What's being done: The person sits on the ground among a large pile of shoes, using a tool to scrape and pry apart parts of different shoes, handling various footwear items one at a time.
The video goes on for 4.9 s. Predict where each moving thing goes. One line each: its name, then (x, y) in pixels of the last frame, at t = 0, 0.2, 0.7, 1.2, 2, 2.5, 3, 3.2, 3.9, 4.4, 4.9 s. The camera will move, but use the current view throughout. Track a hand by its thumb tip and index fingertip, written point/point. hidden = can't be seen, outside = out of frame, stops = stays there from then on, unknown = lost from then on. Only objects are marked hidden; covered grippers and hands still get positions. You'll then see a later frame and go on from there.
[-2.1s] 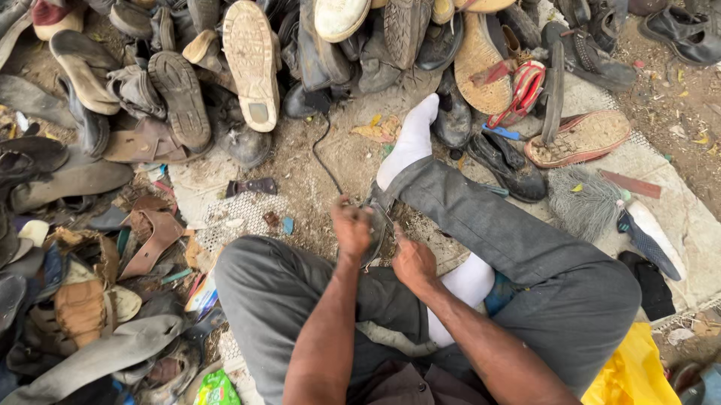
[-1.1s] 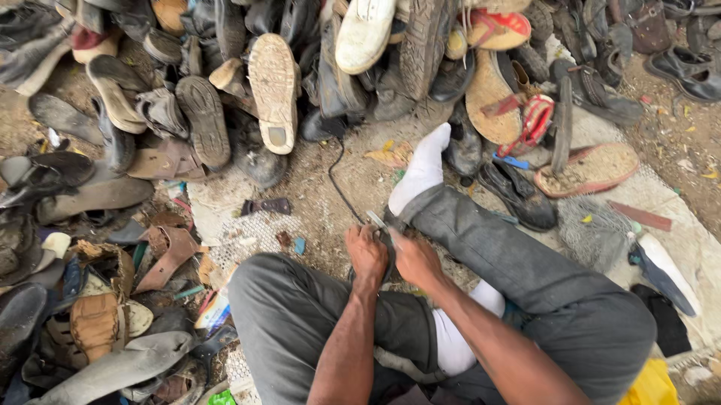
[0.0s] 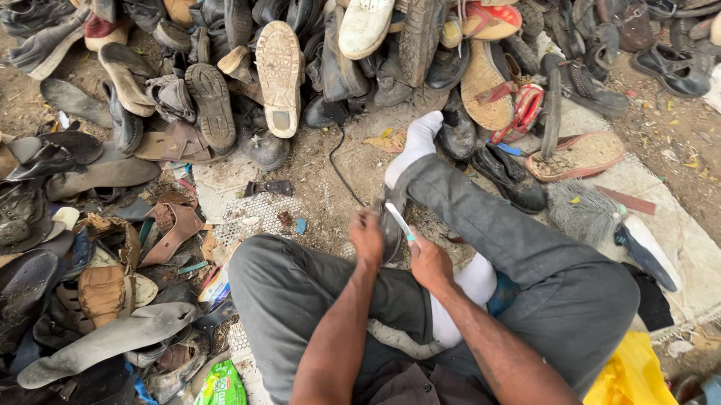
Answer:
knife with teal handle: (401, 224) (406, 228) (381, 232) (399, 257) (433, 230) (432, 237) (434, 237) (429, 238) (405, 233) (409, 249) (410, 253)
dark grey shoe sole: (390, 225) (394, 223) (394, 223) (394, 223) (394, 223) (404, 228) (339, 210) (328, 171) hidden hidden hidden
dark scrap of shoe upper: (364, 216) (354, 214) (356, 227) (358, 231) (247, 220) hidden hidden hidden hidden hidden hidden
left hand: (378, 217)/(378, 213) (350, 213)/(358, 209) (343, 215)/(361, 207) (341, 219)/(355, 209) (197, 234)/(216, 213) (327, 240)/(334, 236) (339, 216)/(341, 216) (328, 179)/(318, 177) (88, 404)/(81, 393) (262, 170)/(247, 164) (313, 116)/(280, 108)
right hand: (411, 247)/(410, 233) (416, 250)/(417, 242) (395, 250)/(390, 234) (405, 275)/(401, 255) (427, 248)/(433, 241) (410, 245)/(415, 247) (414, 250)/(418, 254) (413, 252)/(419, 257) (396, 251)/(400, 258) (408, 263)/(420, 264) (406, 261)/(419, 265)

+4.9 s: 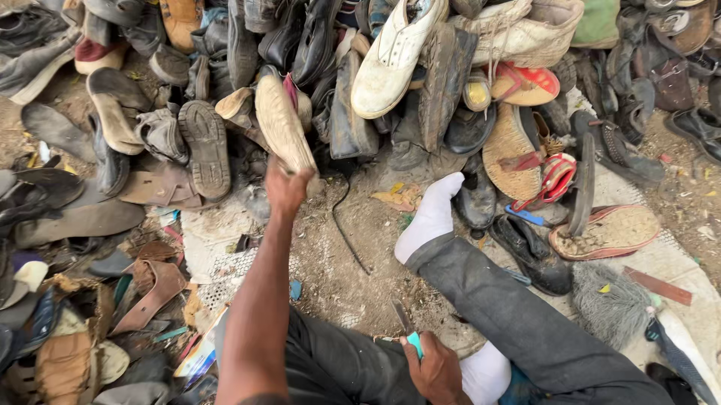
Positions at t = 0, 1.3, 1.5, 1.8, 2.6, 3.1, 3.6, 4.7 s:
knife with teal handle: (409, 331) (412, 317) (419, 303) (413, 309) (414, 304) (407, 287) (388, 263) (383, 258)
dirty cream sneaker: (284, 126) (367, 259) (372, 282) (372, 282) (369, 277) (363, 276) (357, 278) (355, 274)
left hand: (313, 170)/(277, 156) (354, 289)/(340, 246) (358, 310)/(346, 262) (376, 305)/(350, 258) (365, 250)/(348, 266) (356, 242)/(339, 258) (348, 239)/(337, 256) (344, 232)/(339, 245)
right hand: (405, 341)/(419, 346) (419, 339)/(421, 347) (423, 324)/(424, 334) (417, 328)/(422, 333) (418, 322)/(420, 326) (413, 309)/(416, 288) (391, 280)/(396, 261) (387, 287)/(388, 251)

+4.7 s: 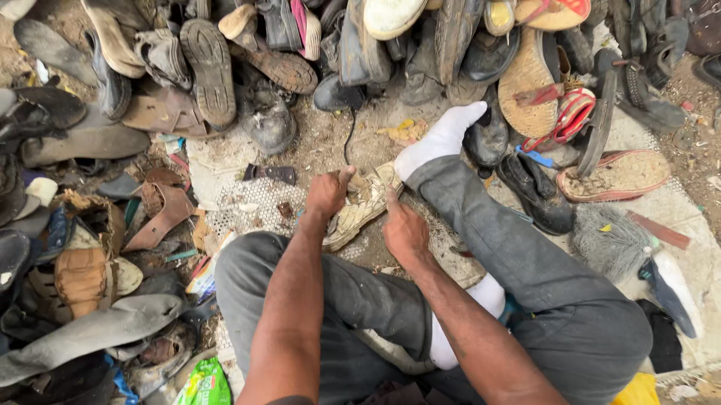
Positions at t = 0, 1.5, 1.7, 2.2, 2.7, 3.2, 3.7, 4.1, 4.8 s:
knife with teal handle: (389, 194) (392, 211) (386, 199) (395, 207) (429, 237) (425, 254) (414, 246) (421, 244) (394, 224)
dirty cream sneaker: (362, 204) (362, 200) (363, 203) (365, 202) (371, 204) (381, 202) (377, 209) (377, 203) (373, 198)
left hand: (352, 166)/(345, 182) (346, 165)/(342, 181) (350, 168)/(342, 187) (351, 172)/(343, 185) (381, 200)/(355, 182) (393, 202)/(367, 192) (377, 212)/(365, 207) (394, 238)/(376, 230) (375, 244)/(375, 236)
right hand: (391, 222)/(394, 187) (398, 238)/(399, 212) (393, 218)/(392, 188) (403, 240)/(403, 210) (431, 261)/(437, 240) (428, 279)/(435, 255) (418, 266)/(421, 253) (425, 262)/(429, 245) (404, 237)/(399, 227)

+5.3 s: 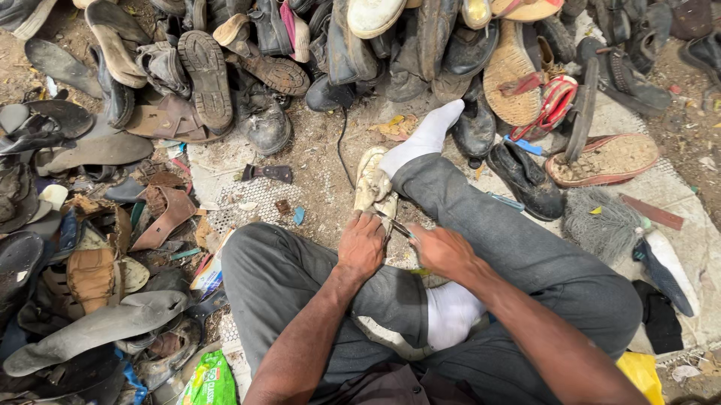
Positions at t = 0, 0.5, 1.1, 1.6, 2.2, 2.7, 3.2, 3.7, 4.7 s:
knife with teal handle: (401, 231) (410, 244) (405, 245) (418, 249) (417, 266) (416, 261) (425, 268) (425, 231) (401, 232)
dirty cream sneaker: (375, 191) (377, 191) (378, 199) (386, 197) (399, 201) (406, 206) (399, 211) (371, 226) (361, 219)
left hand: (381, 241)/(381, 230) (390, 235)/(383, 235) (395, 231)/(391, 236) (415, 227)/(413, 233) (415, 222)/(415, 222) (404, 218)/(415, 210) (419, 240)/(411, 229) (416, 220)/(396, 218) (397, 190)/(381, 208)
right hand: (416, 243)/(412, 230) (422, 262)/(419, 246) (402, 251)/(404, 248) (416, 255)/(420, 253) (411, 285)/(417, 277) (409, 267)/(410, 261) (422, 281)/(428, 267) (426, 238)/(426, 228) (399, 241)/(401, 231)

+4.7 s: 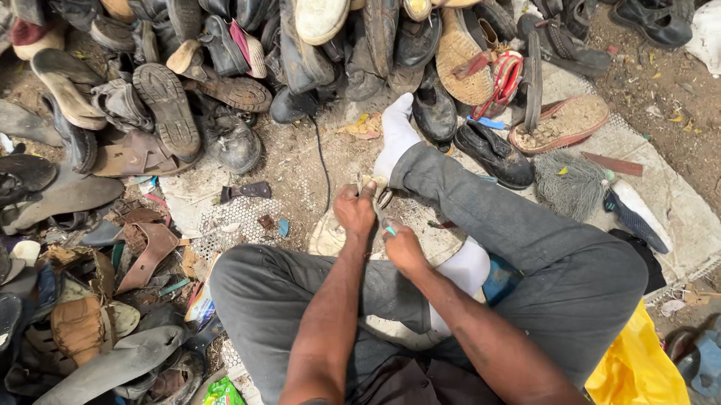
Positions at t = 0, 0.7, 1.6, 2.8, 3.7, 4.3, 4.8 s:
knife with teal handle: (386, 225) (382, 246) (401, 214) (410, 231) (405, 238) (403, 260) (411, 266)
dirty cream sneaker: (345, 219) (350, 209) (375, 205) (375, 201) (373, 203) (374, 202) (385, 194)
left hand: (374, 185)/(361, 205) (355, 185)/(350, 203) (385, 183)/(363, 187) (374, 182)/(355, 182) (371, 183)/(359, 191) (365, 183)/(363, 186) (414, 227)/(363, 195)
right hand: (386, 234)/(386, 224) (384, 255)/(385, 251) (406, 223)/(408, 210) (414, 245)/(416, 230) (408, 250)/(411, 249) (402, 268)/(407, 270) (412, 270)/(413, 265)

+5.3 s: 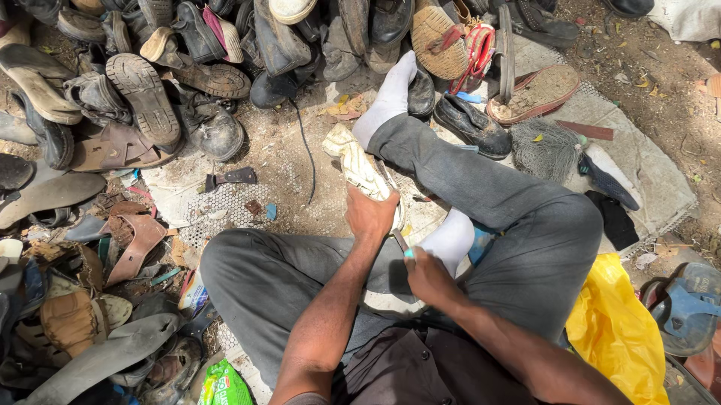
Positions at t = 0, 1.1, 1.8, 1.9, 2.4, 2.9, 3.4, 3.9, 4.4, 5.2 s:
knife with teal handle: (403, 246) (400, 238) (375, 243) (378, 247) (367, 237) (349, 178) (347, 188) (357, 210) (365, 213) (364, 216)
dirty cream sneaker: (364, 172) (381, 183) (350, 192) (346, 185) (333, 193) (322, 199) (327, 201) (330, 206) (331, 210) (332, 213)
dirty tan insole: hidden (400, 186) (356, 195) (356, 195) (356, 195) (356, 195) (348, 183) (360, 179) (360, 176) (365, 174)
left hand: (396, 193)/(352, 185) (399, 197)/(368, 191) (341, 210)/(326, 179) (368, 203)/(362, 177) (326, 197)/(315, 182) (319, 175)/(311, 176) (322, 179)/(314, 183) (324, 182)/(319, 189) (321, 187)/(321, 192) (323, 190)/(322, 196)
right hand: (406, 259)/(408, 256) (393, 245)/(395, 248) (384, 253)/(379, 238) (380, 265)/(377, 255) (377, 249)/(372, 233) (359, 195)/(355, 175) (362, 207)/(352, 181) (371, 227)/(359, 204) (378, 228)/(365, 213) (390, 234)/(371, 216)

